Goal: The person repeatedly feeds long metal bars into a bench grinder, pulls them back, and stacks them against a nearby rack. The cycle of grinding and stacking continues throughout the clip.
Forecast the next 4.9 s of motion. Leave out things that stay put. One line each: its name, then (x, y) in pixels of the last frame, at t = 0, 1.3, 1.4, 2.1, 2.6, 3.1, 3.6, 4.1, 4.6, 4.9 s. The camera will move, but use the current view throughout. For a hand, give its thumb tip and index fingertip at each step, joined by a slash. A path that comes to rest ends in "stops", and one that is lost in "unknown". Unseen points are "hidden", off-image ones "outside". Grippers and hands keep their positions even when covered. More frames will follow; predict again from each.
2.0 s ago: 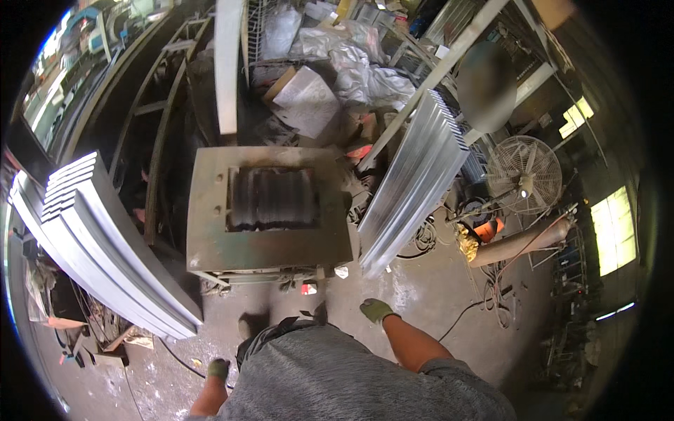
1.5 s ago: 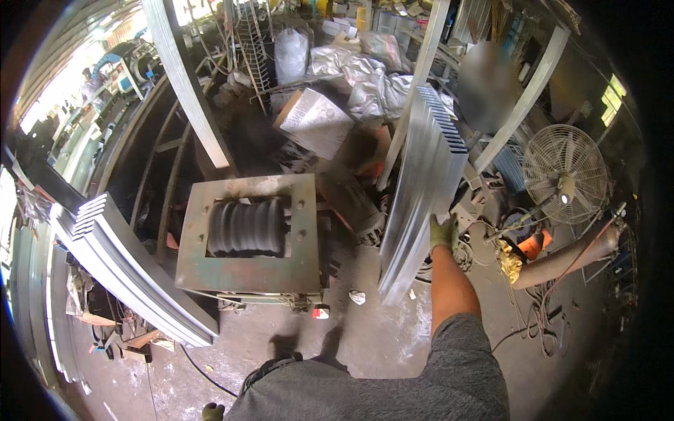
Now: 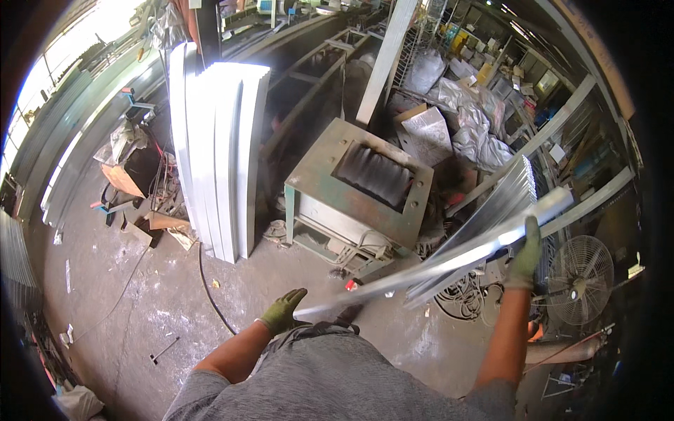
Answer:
long flat silver metal bar: (448, 260) (341, 236) (342, 235) (325, 264) (310, 283) (344, 214) (382, 145) (389, 140) (358, 192) (331, 244)
left hand: (308, 325)/(304, 291) (274, 360)/(267, 354) (275, 359)/(269, 353) (254, 392)/(249, 386) (237, 409)/(234, 403) (286, 326)/(279, 327) (340, 215)/(330, 220) (349, 204)/(343, 205) (306, 295)/(297, 301) (268, 367)/(265, 367)
right hand: (532, 221)/(528, 214) (348, 197)/(345, 213) (348, 196)/(347, 212) (324, 245)/(331, 248) (297, 282)/(308, 282) (350, 233)/(348, 236) (411, 333)/(413, 339) (378, 320)/(377, 322) (357, 295)/(354, 300) (334, 268)/(328, 272)

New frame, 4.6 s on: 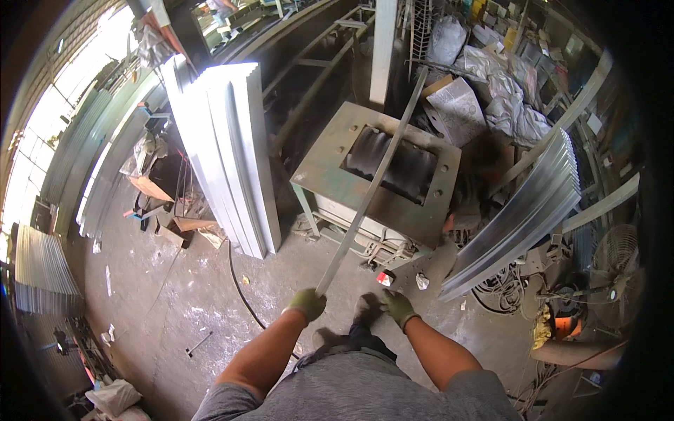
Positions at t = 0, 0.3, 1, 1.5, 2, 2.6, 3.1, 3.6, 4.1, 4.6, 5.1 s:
long flat silver metal bar: (377, 181) (354, 239) (350, 255) (367, 231) (375, 225) (355, 270) (347, 298) (345, 292) (377, 216) (396, 174) (384, 212)
left hand: (324, 295)/(317, 300) (288, 364)/(286, 363) (281, 378)/(274, 370) (315, 326)/(308, 335) (321, 317)/(315, 329) (296, 363)/(293, 371) (281, 391)/(281, 395) (277, 394)/(275, 396) (331, 311)/(320, 316) (371, 242)/(355, 254) (344, 306)/(331, 312)
right hand: (381, 293)/(379, 297) (351, 266)/(349, 269) (349, 235)/(358, 236) (372, 179)/(379, 169) (379, 175)/(385, 165) (353, 235)/(360, 219) (333, 285)/(339, 267) (324, 293)/(334, 273) (362, 215)/(373, 199) (384, 172)/(392, 160) (360, 236)/(370, 217)

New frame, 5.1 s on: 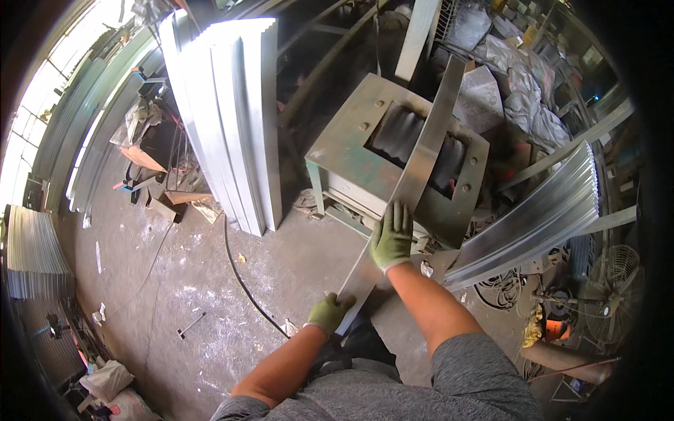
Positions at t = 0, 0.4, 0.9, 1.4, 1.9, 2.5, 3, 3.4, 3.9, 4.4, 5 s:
long flat silver metal bar: (405, 200) (376, 248) (413, 170) (436, 115) (442, 104) (440, 105) (424, 134) (416, 164) (389, 227) (347, 284) (386, 211)
left hand: (354, 299)/(338, 303) (313, 351)/(303, 351) (365, 260)/(348, 265) (402, 189)/(387, 192) (403, 185)/(384, 191) (403, 182)/(384, 188) (375, 238)/(358, 247) (365, 275)/(350, 281) (328, 328)/(318, 331) (270, 382)/(268, 386) (315, 319)/(319, 315)
right hand: (377, 224)/(391, 204) (331, 299)/(346, 279) (382, 203)/(391, 185) (410, 157)/(415, 143) (408, 155)/(414, 143) (408, 154)/(414, 141) (392, 182)/(395, 171) (383, 182)/(385, 179) (345, 256)/(349, 250) (297, 350)/(292, 338) (350, 220)/(364, 224)

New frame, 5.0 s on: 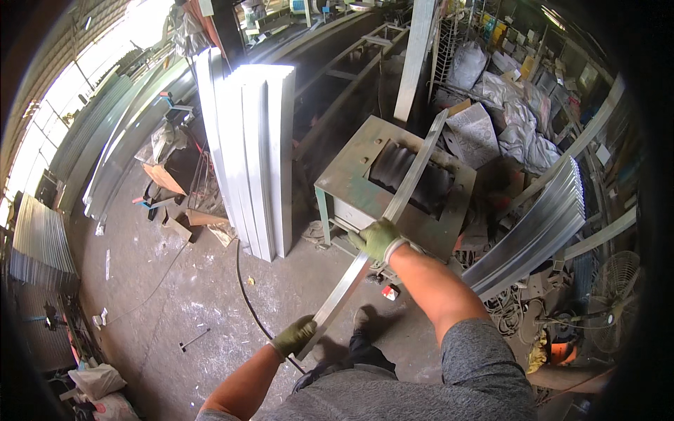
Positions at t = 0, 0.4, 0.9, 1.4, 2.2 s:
long flat silver metal bar: (381, 232) (380, 238) (356, 290) (353, 288) (420, 145)
left hand: (315, 326)/(319, 327) (303, 358)/(304, 341) (277, 400)/(278, 386) (275, 400)/(272, 388) (380, 220)/(369, 222)
right hand: (350, 239)/(363, 243) (334, 261)/(349, 269) (295, 335)/(312, 339) (291, 339)/(306, 341) (429, 344)/(430, 345)

